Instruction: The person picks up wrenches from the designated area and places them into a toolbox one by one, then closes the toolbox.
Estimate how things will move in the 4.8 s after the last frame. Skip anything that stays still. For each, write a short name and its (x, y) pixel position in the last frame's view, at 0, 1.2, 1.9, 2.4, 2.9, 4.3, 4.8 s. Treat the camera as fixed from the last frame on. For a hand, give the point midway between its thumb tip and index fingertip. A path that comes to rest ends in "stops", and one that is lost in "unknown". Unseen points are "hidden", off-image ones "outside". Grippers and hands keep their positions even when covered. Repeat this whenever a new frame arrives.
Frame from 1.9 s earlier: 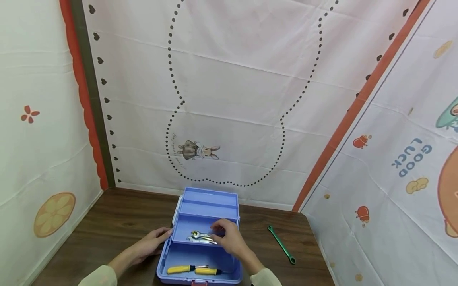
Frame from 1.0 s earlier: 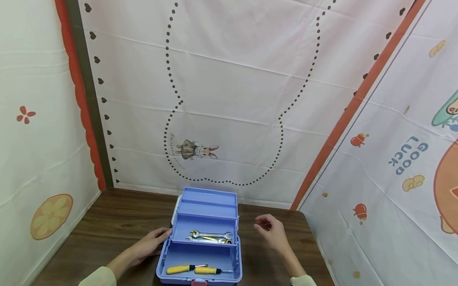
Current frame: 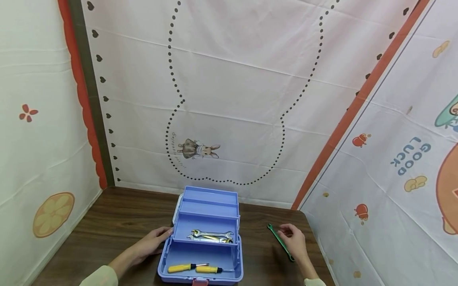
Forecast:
right hand: (277, 231) (276, 240) (274, 240) (271, 246) (270, 248) (271, 247) (267, 244)

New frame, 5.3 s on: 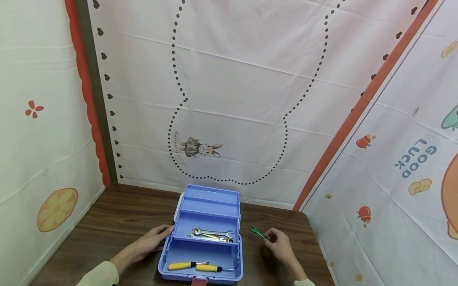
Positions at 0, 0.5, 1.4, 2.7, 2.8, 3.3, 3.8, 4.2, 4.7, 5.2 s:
green wrench: (268, 239) (260, 235) (236, 228) (209, 231) (209, 231) (209, 231) (209, 232) stops
right hand: (263, 241) (255, 236) (231, 230) (204, 233) (203, 234) (203, 235) (203, 234) (203, 233) (205, 231) (219, 232)

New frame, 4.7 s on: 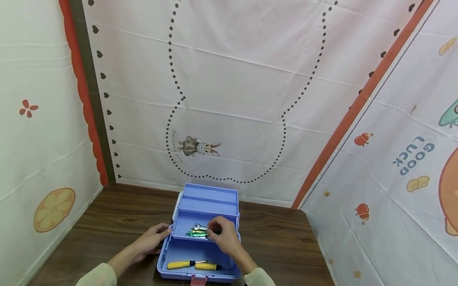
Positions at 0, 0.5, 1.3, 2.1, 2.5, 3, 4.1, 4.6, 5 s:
left hand: (168, 230) (169, 230) (169, 230) (167, 210) (169, 212) (171, 213) (171, 212) (171, 208) (171, 207)
right hand: (204, 230) (217, 231) (247, 218) (240, 216) (234, 219) (235, 218) (234, 217) (236, 215) (239, 213)

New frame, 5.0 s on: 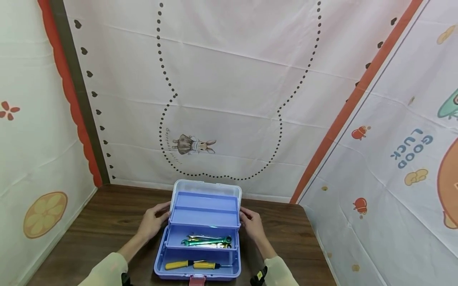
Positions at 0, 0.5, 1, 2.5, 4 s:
blue toolbox with white lid: (202, 234) (202, 234) (203, 234) (201, 246) (209, 223)
left hand: (167, 208) (165, 206) (166, 203) (163, 243) (177, 222)
right hand: (236, 211) (238, 211) (239, 213) (232, 247) (234, 228)

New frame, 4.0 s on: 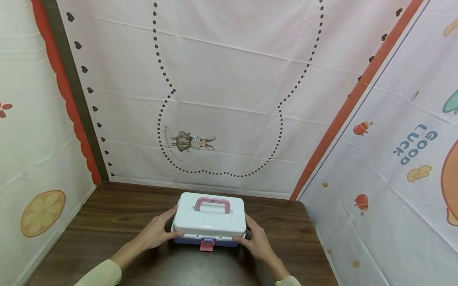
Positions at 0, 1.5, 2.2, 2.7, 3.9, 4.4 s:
left hand: (177, 219) (177, 204) stops
right hand: (234, 225) (224, 248) (208, 248) (207, 249) (209, 240) (208, 242)

